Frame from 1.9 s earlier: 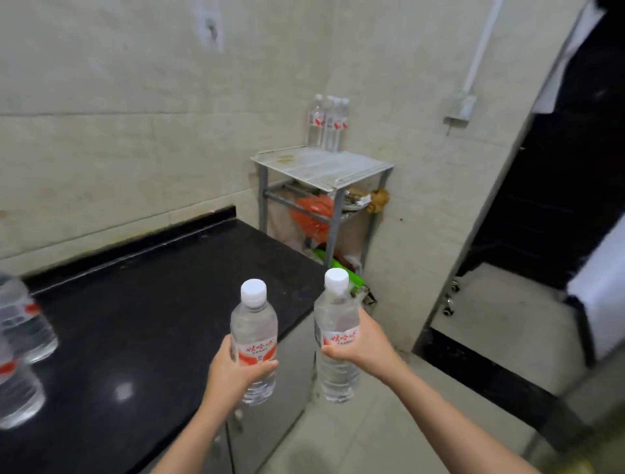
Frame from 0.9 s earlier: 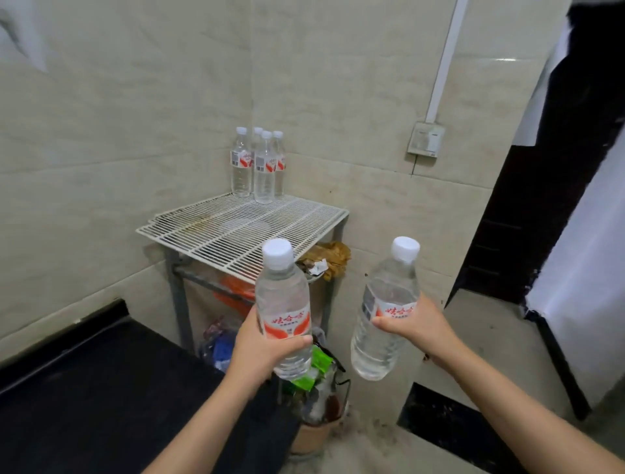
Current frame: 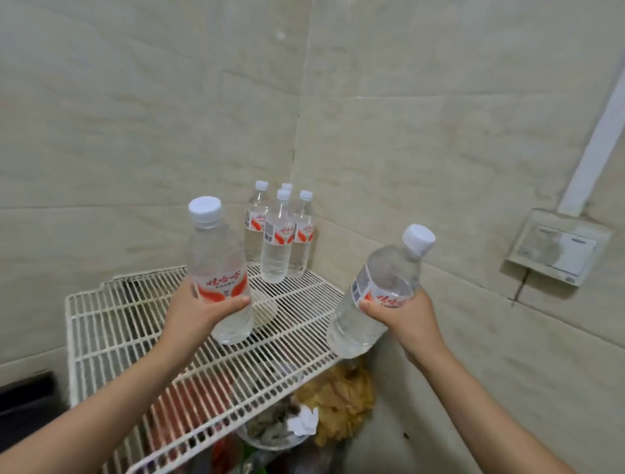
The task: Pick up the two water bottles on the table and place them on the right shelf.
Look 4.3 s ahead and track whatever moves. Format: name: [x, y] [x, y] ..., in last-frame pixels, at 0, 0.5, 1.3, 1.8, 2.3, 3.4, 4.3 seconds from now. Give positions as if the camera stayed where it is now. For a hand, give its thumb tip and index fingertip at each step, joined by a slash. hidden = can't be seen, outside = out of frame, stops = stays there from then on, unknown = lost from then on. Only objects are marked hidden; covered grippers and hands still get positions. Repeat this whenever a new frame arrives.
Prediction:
clear water bottle with red label: [220, 272] [230, 259] [283, 249] [287, 251] [284, 243] stops
clear water bottle with red label: [381, 291] [327, 253] [313, 248] [313, 245] [312, 240] stops
left hand: [253, 304]/[234, 270] [259, 274]/[235, 255] [311, 257]/[285, 247] [313, 261]/[291, 249] [300, 274]/[262, 260] unknown
right hand: [357, 306]/[372, 278] [313, 258]/[323, 241] [305, 272]/[318, 257] [305, 273]/[323, 253] [323, 263]/[331, 247] outside unknown

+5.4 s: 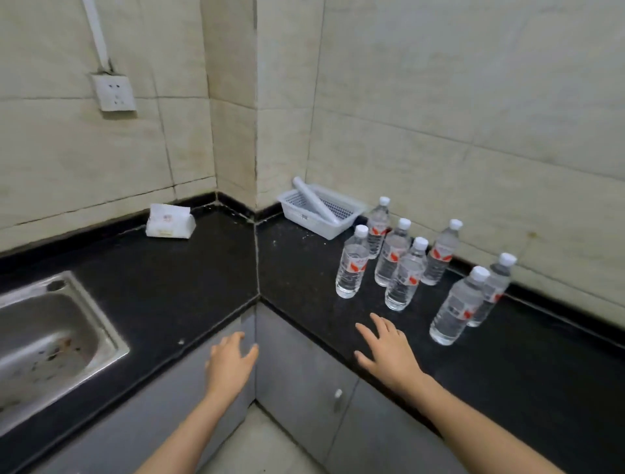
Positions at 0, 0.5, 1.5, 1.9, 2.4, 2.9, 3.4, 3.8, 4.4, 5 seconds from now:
clear water bottle with red label: [353, 262] [353, 262] [353, 266] [351, 268] [343, 288] [452, 453] outside outside hidden hidden
clear water bottle with red label: [406, 275] [406, 275] [408, 284] [387, 302] [380, 345] outside hidden hidden hidden hidden
left hand: [252, 342]/[240, 334] [343, 278]/[330, 262] [354, 279]/[356, 259] [348, 284]/[354, 262] [343, 308]/[350, 285] outside/[478, 459] outside unknown
right hand: [354, 348]/[356, 318] [394, 298]/[415, 281] [386, 288]/[410, 290] [363, 306]/[391, 306] [354, 349]/[380, 350] outside unknown

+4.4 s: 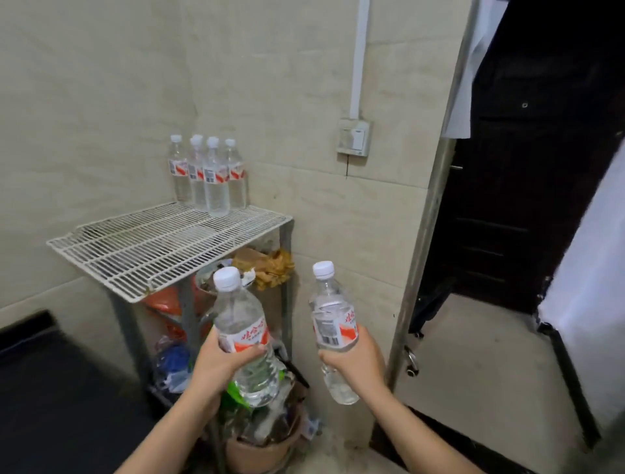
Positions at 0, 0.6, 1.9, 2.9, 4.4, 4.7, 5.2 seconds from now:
clear water bottle with red label: [244, 337] [179, 180] [227, 181] stops
clear water bottle with red label: [335, 331] [274, 179] [243, 178] [247, 174] stops
left hand: [264, 351]/[248, 319] [202, 186]/[181, 177] [242, 184]/[228, 172] [175, 237]/[142, 231] unknown
right hand: [317, 350]/[336, 334] [257, 196]/[275, 184] [237, 194]/[251, 180] [237, 185]/[237, 170] unknown

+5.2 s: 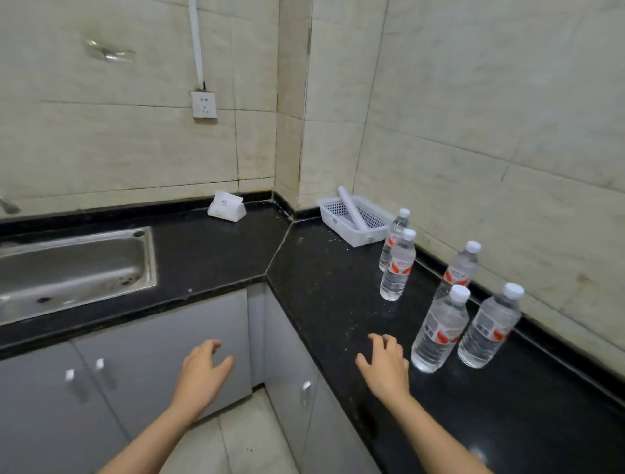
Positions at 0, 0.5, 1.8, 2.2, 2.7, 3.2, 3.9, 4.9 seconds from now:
clear water bottle with red label: [397, 266] [397, 266] [401, 265] [387, 276] [368, 290] outside hidden hidden
clear water bottle with red label: [439, 329] [439, 329] [433, 314] [430, 333] [397, 387] outside hidden hidden
left hand: [228, 357]/[217, 344] [310, 288]/[306, 282] [404, 281]/[399, 267] [381, 293]/[390, 279] [360, 309]/[375, 296] outside unknown
right hand: [359, 351]/[370, 333] [400, 345]/[417, 340] [415, 309]/[445, 318] [414, 322]/[440, 334] [386, 367]/[411, 391] outside unknown

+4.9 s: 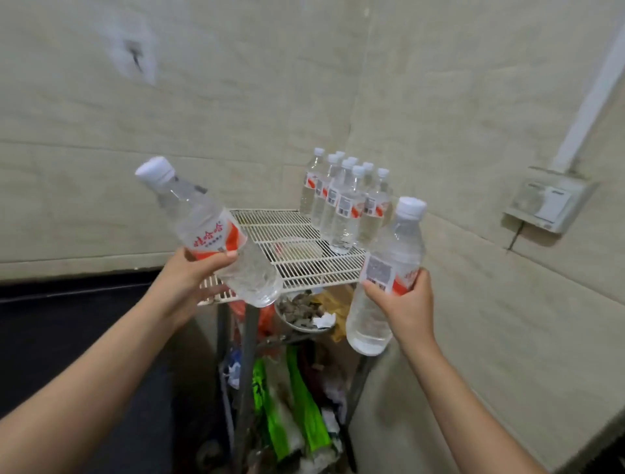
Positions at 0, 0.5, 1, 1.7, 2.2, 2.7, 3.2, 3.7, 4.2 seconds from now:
clear water bottle with red label: [211, 233] [207, 173] [225, 176] [271, 181] stops
clear water bottle with red label: [386, 277] [295, 188] [288, 179] [293, 182] stops
left hand: [236, 258]/[237, 238] [226, 184]/[215, 175] [237, 184]/[227, 178] [278, 190]/[273, 181] [248, 202]/[234, 195] [37, 420]/outside unknown
right hand: [359, 285]/[394, 271] [280, 188]/[302, 182] [276, 181]/[297, 177] [284, 204]/[293, 195] [274, 213]/[277, 204] [142, 335]/[126, 326] outside unknown

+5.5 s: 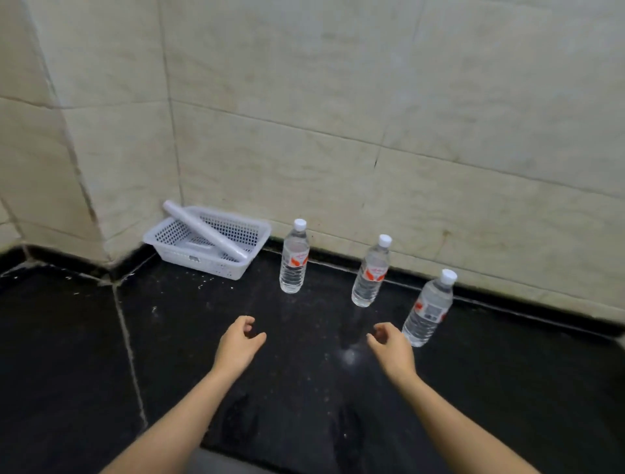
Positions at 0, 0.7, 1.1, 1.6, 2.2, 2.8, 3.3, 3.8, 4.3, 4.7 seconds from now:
clear water bottle with red label: [294, 256] [295, 257] [295, 277] [308, 329] outside outside outside outside outside outside
clear water bottle with red label: [371, 271] [371, 267] [367, 285] [379, 373] outside hidden hidden outside outside outside
left hand: [264, 335]/[254, 322] [307, 271]/[282, 245] [304, 290]/[294, 274] [308, 350]/[311, 324] outside outside outside outside outside outside
right hand: [367, 337]/[372, 330] [356, 275]/[376, 266] [352, 290]/[373, 283] [358, 368]/[388, 364] outside unknown

